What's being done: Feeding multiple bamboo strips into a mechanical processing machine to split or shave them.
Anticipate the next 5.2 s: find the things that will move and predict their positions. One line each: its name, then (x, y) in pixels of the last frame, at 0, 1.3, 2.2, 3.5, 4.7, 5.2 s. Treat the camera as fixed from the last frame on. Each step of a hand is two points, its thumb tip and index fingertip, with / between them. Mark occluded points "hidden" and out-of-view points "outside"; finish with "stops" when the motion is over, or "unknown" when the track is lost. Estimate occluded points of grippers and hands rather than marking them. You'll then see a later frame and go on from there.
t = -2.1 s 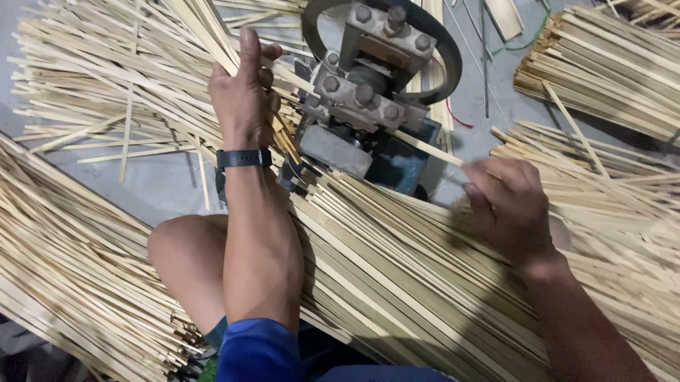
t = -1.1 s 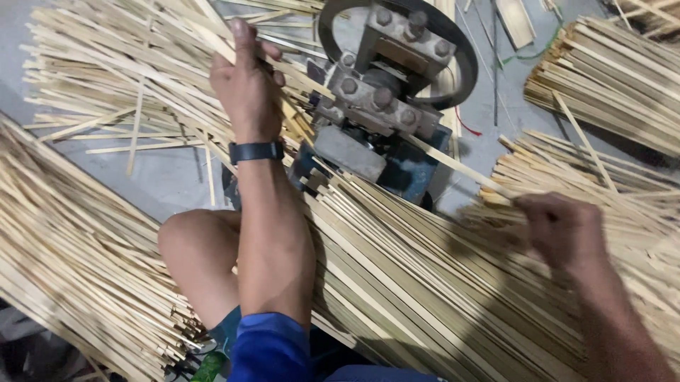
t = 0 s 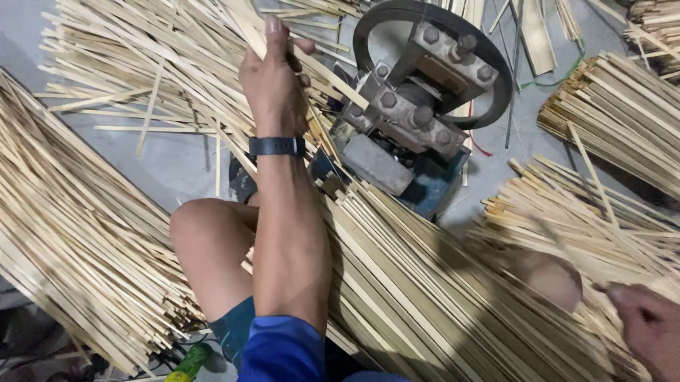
bundle of bamboo strips: (260, 45) (256, 43) (270, 33) (196, 16) (295, 22) (312, 35)
bamboo strip: hidden hidden hidden (533, 259) (518, 205) hidden
left hand: (273, 15)/(285, 30) (297, 23)/(280, 30) (311, 11)/(307, 24) outside/(219, 2) (338, 63)/(328, 67) (348, 46)/(348, 61)
right hand: (603, 290)/(600, 287) (588, 274)/(581, 265) (510, 277)/(496, 263) (578, 289)/(575, 275) (529, 224)/(531, 209) (525, 261)/(527, 255)

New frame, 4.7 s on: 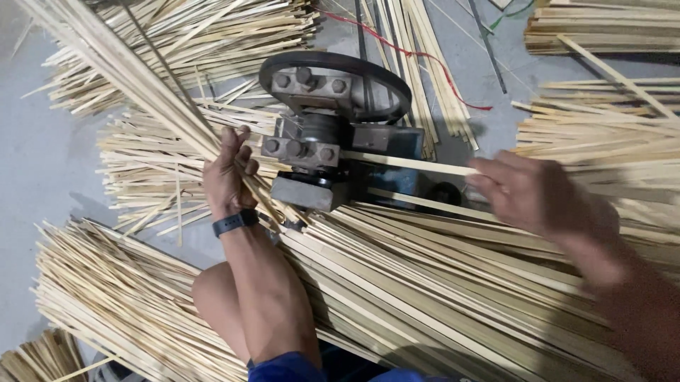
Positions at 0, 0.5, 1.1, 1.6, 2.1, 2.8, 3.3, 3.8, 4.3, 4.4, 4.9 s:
bundle of bamboo strips: (175, 117) (193, 119) (168, 134) (187, 139) (160, 147) (181, 137) (191, 135) (197, 123) (147, 157) (109, 186) (143, 159)
bamboo strip: hidden (500, 215) (442, 183) (239, 143) hidden hidden hidden hidden hidden hidden hidden
bamboo strip: hidden hidden hidden hidden (503, 187) (238, 142) (194, 129) hidden hidden hidden hidden
bamboo strip: hidden hidden hidden hidden hidden hidden hidden hidden (504, 227) (528, 220) (457, 197)
left hand: (223, 128)/(229, 130) (223, 113)/(236, 121) (195, 124)/(215, 134) (212, 123)/(226, 124) (177, 132)/(199, 135) (204, 122)/(217, 127) (215, 121)/(226, 127) (209, 104)/(220, 108) (175, 145)/(187, 146) (141, 165)/(160, 165) (151, 134)/(169, 147)
right hand: (473, 184)/(471, 168) (501, 219)/(507, 210) (460, 204)/(456, 180) (506, 253)/(504, 246) (523, 207)/(523, 190) (408, 163)/(399, 181) (408, 175)/(396, 188) (464, 244)/(460, 234) (526, 236)/(521, 222) (550, 239)/(541, 227) (476, 214)/(480, 197)

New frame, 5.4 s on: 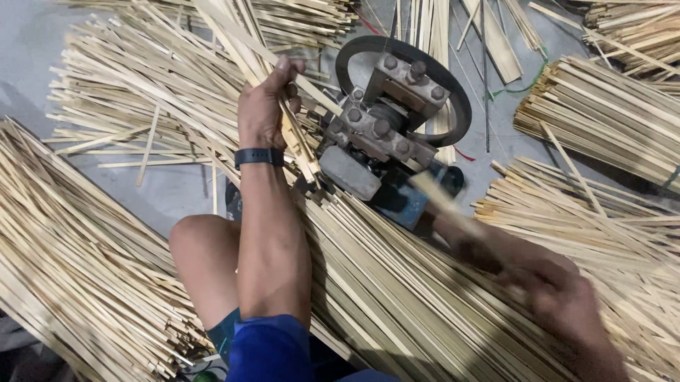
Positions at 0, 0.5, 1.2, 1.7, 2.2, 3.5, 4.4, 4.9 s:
bundle of bamboo strips: (257, 72) (224, 73) (263, 69) (258, 65) (222, 57) (218, 50) (274, 63) (278, 68)
bamboo strip: (510, 260) (481, 211) (286, 79) hidden hidden hidden hidden hidden
bamboo strip: hidden hidden hidden (566, 275) (530, 233) hidden hidden hidden
bamboo strip: hidden hidden hidden hidden hidden hidden (459, 190) (325, 100)
left hand: (287, 59)/(295, 63) (249, 56)/(258, 74) (292, 60)/(284, 65) (274, 48)/(267, 55) (255, 41)/(255, 42) (237, 35)/(252, 46) (312, 82)/(297, 65) (310, 69)/(308, 67)
right hand: (521, 280)/(522, 270) (507, 231)/(505, 220) (496, 273)/(491, 263) (585, 287)/(584, 288) (555, 247)/(559, 254) (485, 286)/(490, 281) (458, 219)/(460, 204) (496, 272)/(493, 266)

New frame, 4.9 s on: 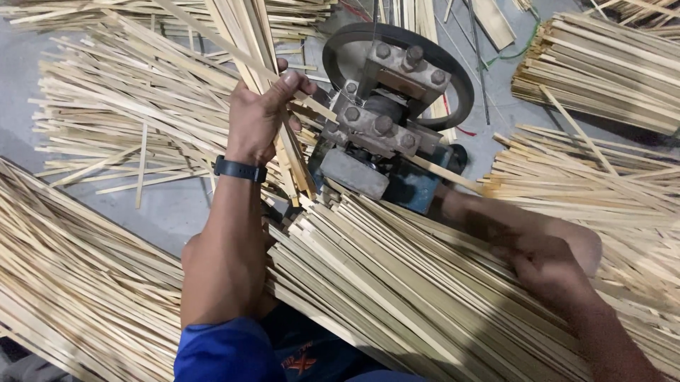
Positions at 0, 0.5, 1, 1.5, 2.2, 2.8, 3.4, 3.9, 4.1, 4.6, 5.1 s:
bundle of bamboo strips: (258, 76) (225, 63) (229, 70) (239, 76) (231, 68) (221, 70) (228, 68) (192, 66) (203, 71) (239, 65) (232, 56)
bamboo strip: hidden (534, 251) (534, 226) (453, 180) (228, 61) hidden hidden hidden hidden hidden hidden
bamboo strip: hidden hidden hidden hidden hidden (467, 182) (246, 57) hidden hidden hidden hidden
bamboo strip: hidden hidden hidden hidden hidden hidden hidden (556, 231) (499, 208) (311, 111) hidden
left hand: (294, 74)/(291, 70) (239, 47)/(254, 56) (250, 55)/(255, 70) (284, 82)/(262, 58) (250, 51)/(256, 52) (256, 62)/(244, 61) (250, 49)/(254, 53) (210, 47)/(224, 69) (237, 61)/(234, 66) (278, 73)/(275, 74) (259, 50)/(264, 60)
right hand: (506, 256)/(502, 249) (547, 265)/(543, 252) (556, 247)/(557, 235) (508, 240)/(508, 218) (547, 241)/(546, 217) (522, 238)/(542, 201) (501, 276)/(501, 268) (584, 244)/(578, 247) (521, 226)/(517, 215) (489, 268)/(491, 261) (554, 249)/(551, 234)

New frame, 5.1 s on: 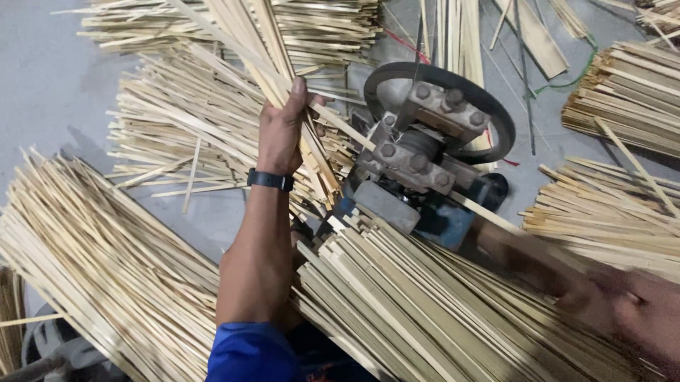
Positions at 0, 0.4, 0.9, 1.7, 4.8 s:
bundle of bamboo strips: (276, 85) (172, 81) (235, 95) (644, 197) hidden
bamboo strip: hidden (481, 211) (266, 83) hidden hidden
left hand: (300, 79)/(305, 87) (201, 78)/(215, 80) (266, 87)/(263, 89) (495, 250)/(527, 206) (277, 135)/(281, 137)
right hand: (607, 286)/(604, 269) (497, 239)/(506, 230) (542, 287)/(553, 276) outside (601, 272)/(600, 260)

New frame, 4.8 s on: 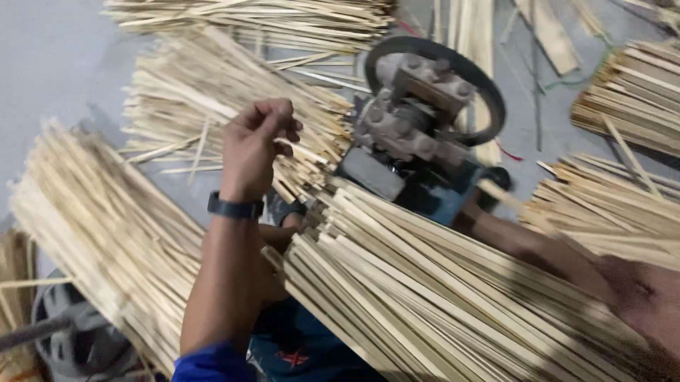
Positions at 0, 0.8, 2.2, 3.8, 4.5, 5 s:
small bundle of bamboo strips: (250, 125) (324, 89) (307, 84) (278, 79) (307, 93) (275, 85)
left hand: (286, 106)/(291, 110) (328, 77)/(341, 66) (308, 71)/(327, 79) (266, 62)/(294, 70) (312, 73)/(330, 86) (260, 64)/(287, 72)
right hand: (606, 277)/(607, 266) (504, 275)/(501, 259) (534, 292)/(540, 285) (623, 286)/(619, 261) (531, 300)/(534, 290) (641, 310)/(641, 294)

